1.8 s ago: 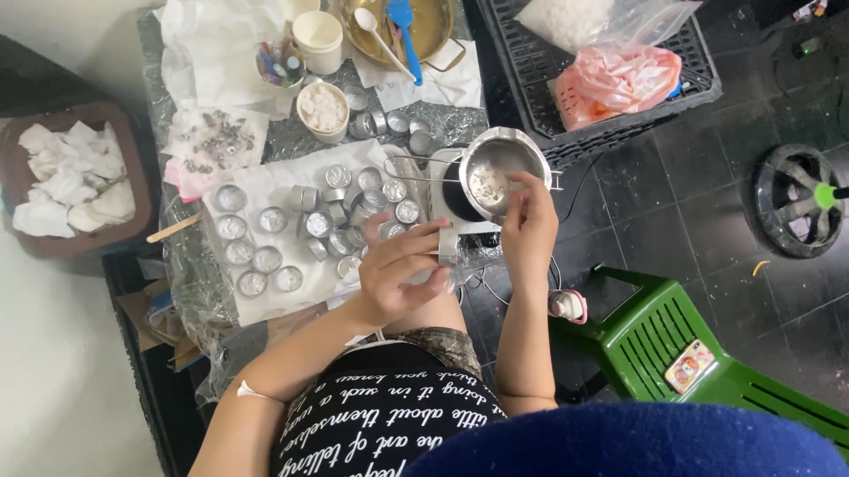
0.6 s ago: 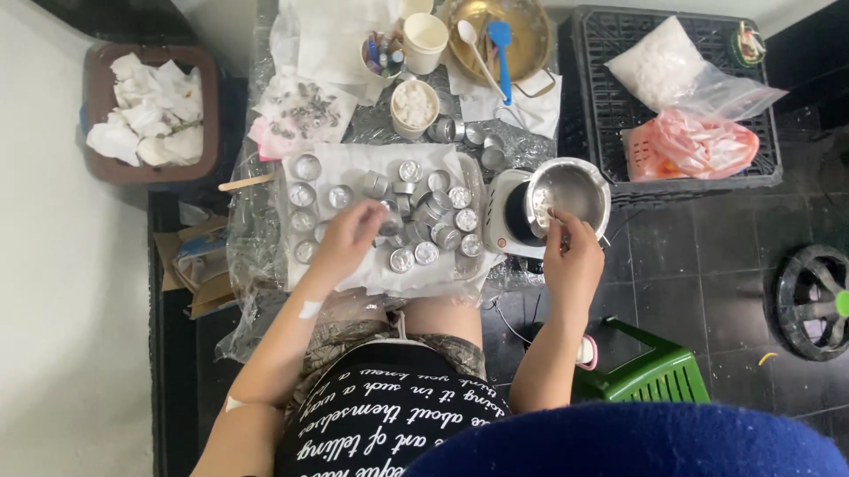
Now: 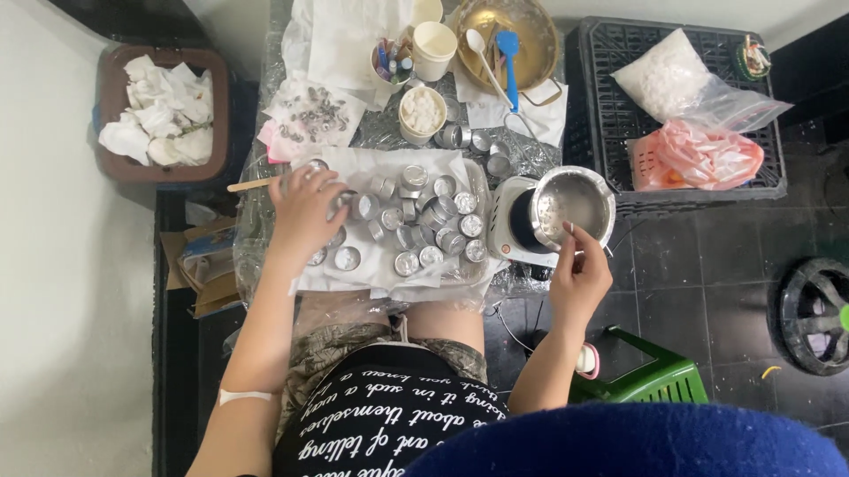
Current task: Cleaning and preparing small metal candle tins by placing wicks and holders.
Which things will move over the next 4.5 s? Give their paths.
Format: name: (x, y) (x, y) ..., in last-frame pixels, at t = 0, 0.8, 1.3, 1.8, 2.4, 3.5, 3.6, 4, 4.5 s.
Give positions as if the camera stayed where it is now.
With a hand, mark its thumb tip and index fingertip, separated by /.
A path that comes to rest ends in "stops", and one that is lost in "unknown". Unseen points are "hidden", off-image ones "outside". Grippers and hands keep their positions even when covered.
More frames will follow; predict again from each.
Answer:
small metal candle tin: hidden (427, 250) (474, 249) (465, 238) (473, 243) (482, 244) (486, 246) (502, 254) (507, 258)
left hand: (343, 209)/(344, 190) (427, 245)/(414, 232) (448, 245)/(460, 225) (451, 244)/(453, 247) (447, 252)/(455, 245) (459, 259)/(462, 250) (464, 260)/(469, 252) (480, 270)/(483, 263) (487, 276)/(487, 269)
right hand: (571, 238)/(570, 224) (439, 275)/(453, 240) (467, 270)/(486, 254) (483, 264)/(488, 248) (478, 264)/(477, 257) (483, 268)/(483, 266) (485, 270)/(484, 267) (491, 275)/(493, 277) (495, 282)/(496, 281)

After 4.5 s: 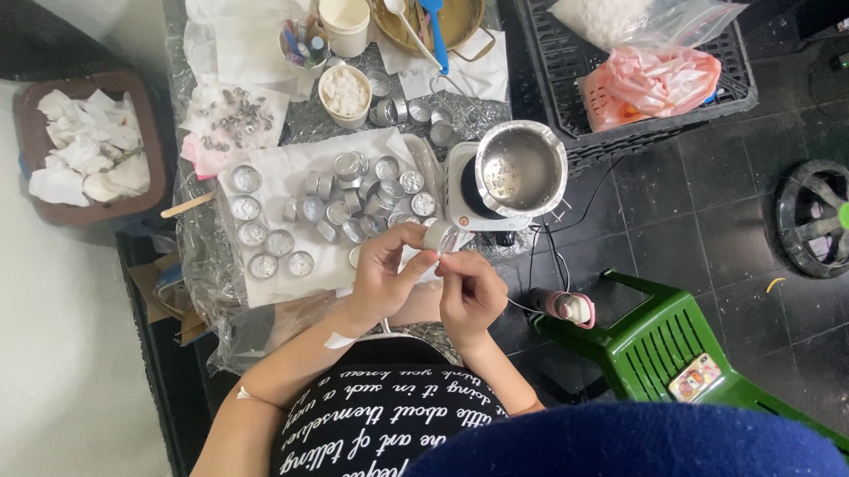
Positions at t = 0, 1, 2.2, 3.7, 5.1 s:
small metal candle tin: (442, 237) (477, 221) (457, 228) (455, 219) (294, 207)
left hand: (435, 257)/(433, 250) (453, 238)/(464, 226) (436, 236)/(445, 227) (429, 219)/(450, 204) (284, 222)/(287, 217)
right hand: (447, 260)/(446, 259) (562, 200)/(546, 183) (487, 259)/(498, 237) (533, 178)/(532, 170) (522, 188)/(524, 179)

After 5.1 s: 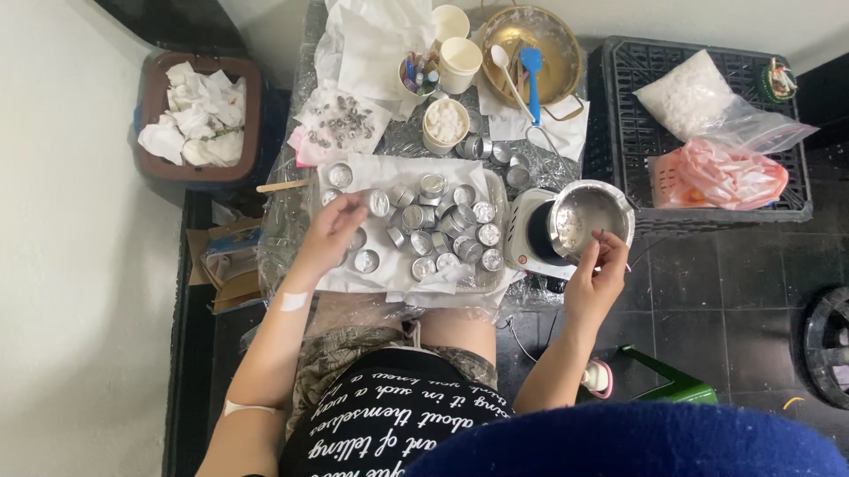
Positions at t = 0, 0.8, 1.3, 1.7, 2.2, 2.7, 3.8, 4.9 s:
small metal candle tin: (377, 203) (397, 178) stops
small metal candle tin: (356, 238) (356, 238) (356, 238) (385, 239) (428, 240) (479, 242) (479, 254) (490, 267)
left hand: (366, 213)/(368, 209) (378, 218)/(372, 214) (570, 234)/(584, 208) (410, 242)/(404, 222) (394, 230)/(388, 227) (455, 246)/(464, 243) (463, 264)/(463, 265) (478, 275)/(481, 275)
right hand: (594, 242)/(597, 234) (587, 243)/(588, 236) (613, 259)/(615, 252) (612, 262)/(610, 249) (605, 258)/(604, 245) (506, 266)/(509, 260) (506, 264)/(509, 261) (525, 266)/(530, 265)

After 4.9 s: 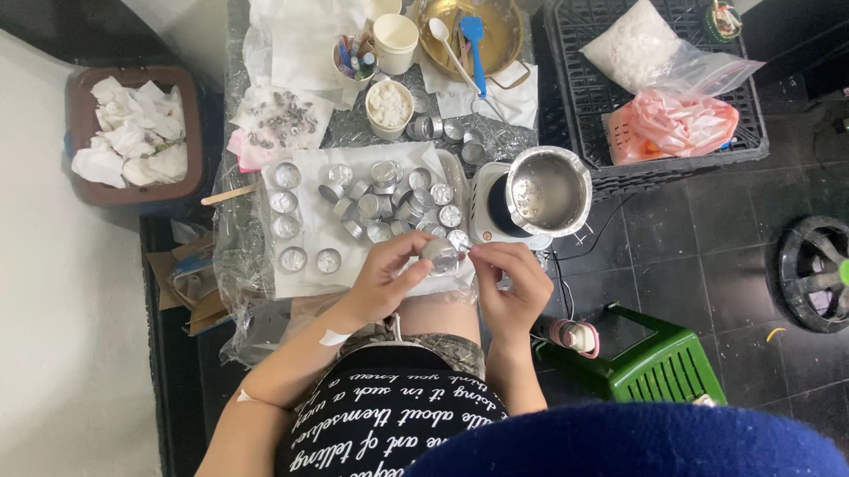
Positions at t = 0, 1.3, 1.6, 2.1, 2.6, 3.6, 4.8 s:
small metal candle tin: (440, 257) (533, 214) (534, 210) (519, 226) (528, 236) (534, 229) (528, 250)
left hand: (430, 267)/(435, 266) (534, 230)/(517, 230) (526, 213)/(522, 209) (493, 228)/(507, 220) (502, 249)/(512, 230) (520, 245)/(521, 236) (515, 275)/(519, 268)
right hand: (476, 250)/(479, 248) (554, 230)/(556, 225) (570, 234)/(567, 202) (543, 248)/(547, 243) (542, 255)/(551, 248) (534, 257)/(542, 249) (526, 279)/(534, 272)

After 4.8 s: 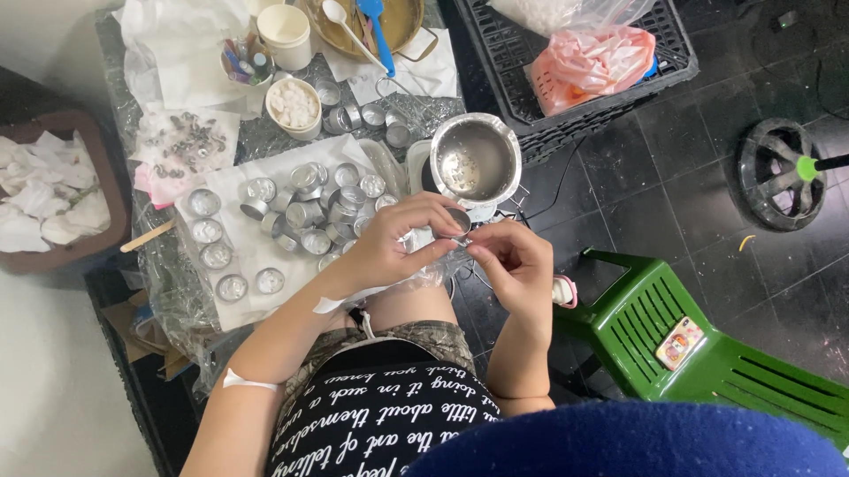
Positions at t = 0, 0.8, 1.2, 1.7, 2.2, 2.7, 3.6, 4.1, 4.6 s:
small metal candle tin: (452, 223) (450, 226) (452, 231) (453, 239) (453, 234) (458, 216) (459, 209) (459, 186) (460, 211)
left hand: (452, 248)/(453, 241) (450, 248)/(441, 245) (451, 254)/(450, 242) (456, 256)/(458, 242) (455, 251)/(453, 245) (460, 237)/(463, 224) (459, 221)/(460, 208) (458, 200)/(462, 186) (464, 218)/(467, 210)
right hand: (468, 249)/(474, 240) (467, 244)/(504, 276) (471, 248)/(471, 232) (476, 256)/(475, 233) (473, 250)/(471, 232) (495, 224)/(495, 213) (511, 179)/(512, 157) (497, 192)/(498, 182) (478, 221)/(476, 202)

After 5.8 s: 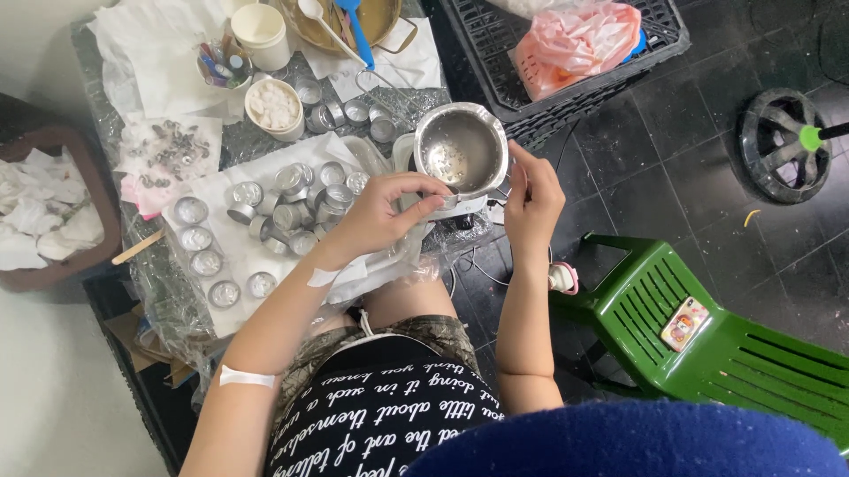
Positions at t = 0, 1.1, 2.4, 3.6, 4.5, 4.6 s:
small metal candle tin: (442, 199) (436, 194) (282, 258) (247, 230) stops
small metal candle tin: (261, 285) (261, 285) hidden (281, 247) (339, 224) (340, 224)
left hand: (441, 204)/(445, 199) (410, 178)/(437, 183) (314, 254)/(303, 250) (289, 255)/(294, 255) (344, 232)/(354, 201) (339, 228)/(360, 209)
right hand: (515, 165)/(512, 147) (503, 168)/(502, 179) (489, 164)/(494, 165) (443, 182)/(443, 173) (387, 246)/(389, 238) (389, 246)/(391, 238)

